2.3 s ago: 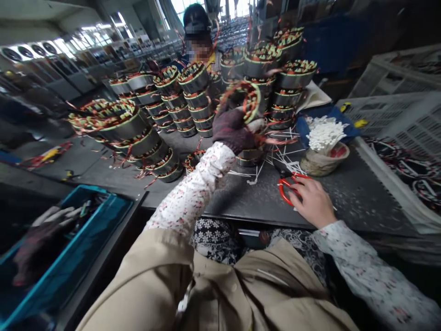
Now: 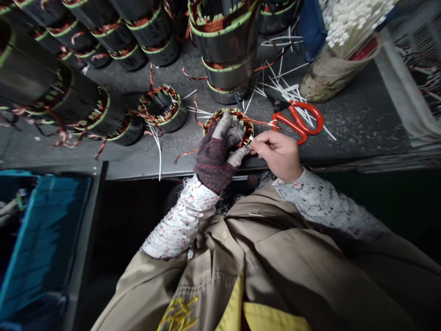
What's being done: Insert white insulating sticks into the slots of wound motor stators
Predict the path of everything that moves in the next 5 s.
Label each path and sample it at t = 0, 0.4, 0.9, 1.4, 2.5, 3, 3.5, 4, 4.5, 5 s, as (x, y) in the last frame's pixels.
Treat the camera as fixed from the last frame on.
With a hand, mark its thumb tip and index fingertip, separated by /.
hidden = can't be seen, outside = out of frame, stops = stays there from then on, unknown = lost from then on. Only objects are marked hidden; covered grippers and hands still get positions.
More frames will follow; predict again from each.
copper-wound motor stator: (229, 131) (228, 131) (228, 131) (228, 131) (241, 130) (243, 134) (240, 135) (238, 131) stops
thin white plastic stick: (251, 143) (248, 145) (248, 147) (260, 139) hidden (299, 120) (293, 101) (287, 79) (289, 76) (289, 75)
thin white plastic stick: hidden hidden hidden hidden hidden hidden hidden (275, 156) (263, 146) (256, 146)
left hand: (247, 147)/(232, 112) (248, 145)/(249, 139) (248, 149)/(252, 139) (247, 147)/(244, 127) unknown
right hand: (252, 144)/(253, 153) (251, 144)/(256, 156) (250, 145)/(254, 155) (265, 144)/(268, 157) (244, 155)/(244, 149) (341, 80)/(338, 89) unknown

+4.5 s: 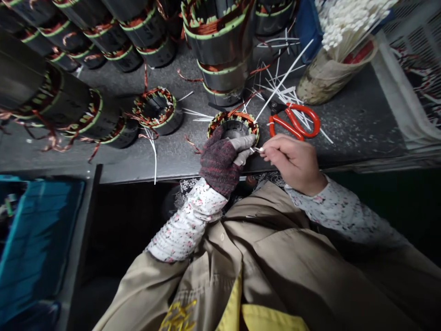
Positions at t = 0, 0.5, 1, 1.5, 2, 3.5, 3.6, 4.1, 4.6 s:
copper-wound motor stator: (233, 134) (233, 133) (236, 134) (240, 136) (246, 138) (234, 137) stops
thin white plastic stick: (283, 80) (283, 79) (286, 80) (290, 83) (290, 82) (237, 97) stops
thin white plastic stick: (258, 150) (252, 151) (273, 150) (257, 121) (248, 119) (244, 67) stops
thin white plastic stick: hidden hidden hidden hidden (340, 46) (261, 166) (258, 161) (251, 153) (251, 154)
left hand: (250, 146)/(252, 140) (250, 150)/(255, 142) (254, 153)/(246, 153) (227, 162)/(233, 152) (243, 165)/(237, 159) (252, 157)/(249, 124) (249, 155)/(245, 122) (249, 150)/(251, 145) (247, 152)/(254, 144)
right hand: (262, 149)/(258, 159) (254, 154)/(263, 165) (286, 133)/(292, 155) (252, 158)/(249, 155) (327, 54)/(338, 56) (268, 160)/(261, 172) (260, 152)/(254, 163) (254, 152)/(257, 165) (253, 154)/(259, 165)

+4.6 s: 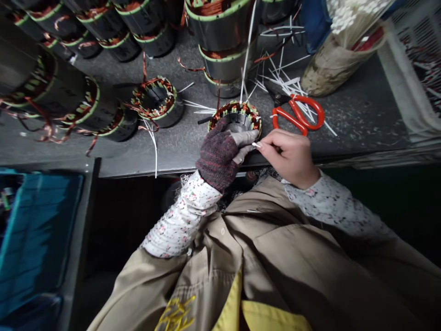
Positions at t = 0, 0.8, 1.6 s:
copper-wound motor stator: (236, 125) (237, 126) (235, 134)
red-handled scissors: (294, 110) (294, 110) (295, 122)
thin white plastic stick: (248, 52) (249, 55) (253, 66)
thin white plastic stick: (256, 145) (271, 149) (270, 127)
left hand: (252, 144)/(258, 136) (255, 148)/(245, 149) (249, 161)/(233, 151)
right hand: (258, 145)/(263, 157) (295, 134)/(296, 160) (296, 124)/(289, 100)

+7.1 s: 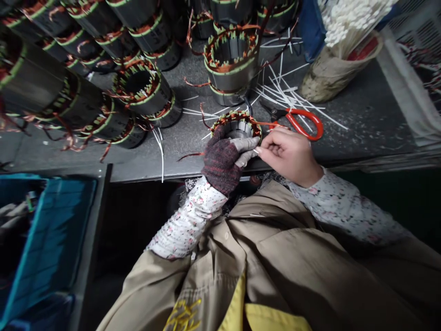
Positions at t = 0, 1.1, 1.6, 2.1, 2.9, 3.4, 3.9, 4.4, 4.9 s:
copper-wound motor stator: (236, 134) (242, 136) (251, 137) (240, 138) (241, 136) (242, 134) (241, 134) (246, 136) (253, 135)
thin white plastic stick: (257, 151) (302, 118) (280, 107) (263, 87) (265, 88) (271, 85) (269, 85) (277, 84) (289, 76)
thin white plastic stick: hidden hidden hidden hidden (277, 159) (267, 150) (261, 149) (286, 143) (268, 109)
left hand: (255, 150)/(259, 145) (237, 159)/(242, 149) (241, 160)/(246, 156) (258, 157)/(252, 152) (257, 155)/(253, 122) (260, 147)/(262, 141) (258, 150)/(263, 144) (267, 152)/(259, 153) (245, 156)/(246, 149)
right hand: (254, 150)/(262, 159) (248, 160)/(249, 157) (338, 70)/(343, 76) unknown

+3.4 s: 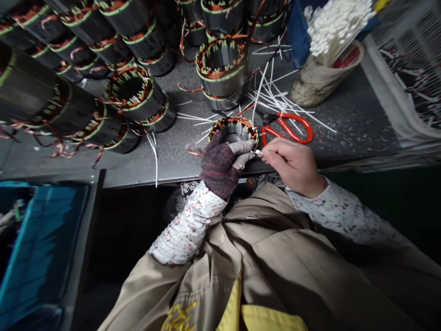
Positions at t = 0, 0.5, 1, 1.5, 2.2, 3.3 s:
copper-wound motor stator: (233, 139) (233, 138) (237, 140) (245, 139) (237, 142) (232, 138)
thin white plastic stick: (259, 91) (257, 91) (265, 90) (276, 83) (250, 104) (241, 110)
thin white plastic stick: (258, 154) (252, 153) (274, 147) (257, 113) (244, 89) (231, 83)
thin white plastic stick: hidden hidden hidden hidden (346, 45) (266, 167)
left hand: (251, 151)/(253, 145) (250, 154)/(254, 148) (258, 156)/(251, 156) (237, 159)/(239, 153) (250, 162)/(244, 158) (251, 161)/(247, 129)
right hand: (260, 153)/(259, 163) (255, 157)/(265, 169) (286, 129)/(288, 153) (257, 159)/(250, 158) (341, 42)/(336, 49) (296, 174)/(264, 175)

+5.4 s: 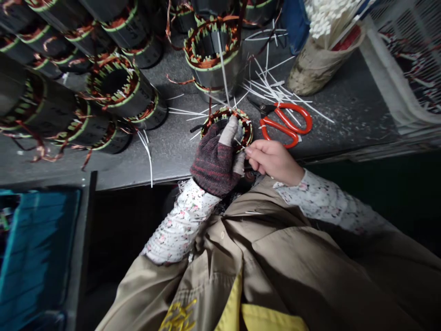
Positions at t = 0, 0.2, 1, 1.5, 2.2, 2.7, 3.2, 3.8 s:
copper-wound motor stator: (227, 131) (227, 131) (227, 132) (226, 133) (233, 137) stops
red-handled scissors: (281, 121) (281, 121) (281, 121) (281, 121) (279, 124) (279, 135) (295, 147) (279, 155)
thin white plastic stick: (223, 70) (223, 70) (224, 70) (224, 69) (236, 74) (235, 83) hidden hidden
thin white plastic stick: (245, 152) (253, 155) (249, 154) (258, 149) (261, 122) (236, 146) (239, 144) (249, 184)
right hand: (241, 152)/(254, 164) (242, 153)/(254, 152) (247, 149)/(256, 157) (272, 156)/(269, 171) (276, 130)/(275, 125) (270, 135)/(264, 116) (286, 148)/(272, 135) (278, 151)/(265, 141)

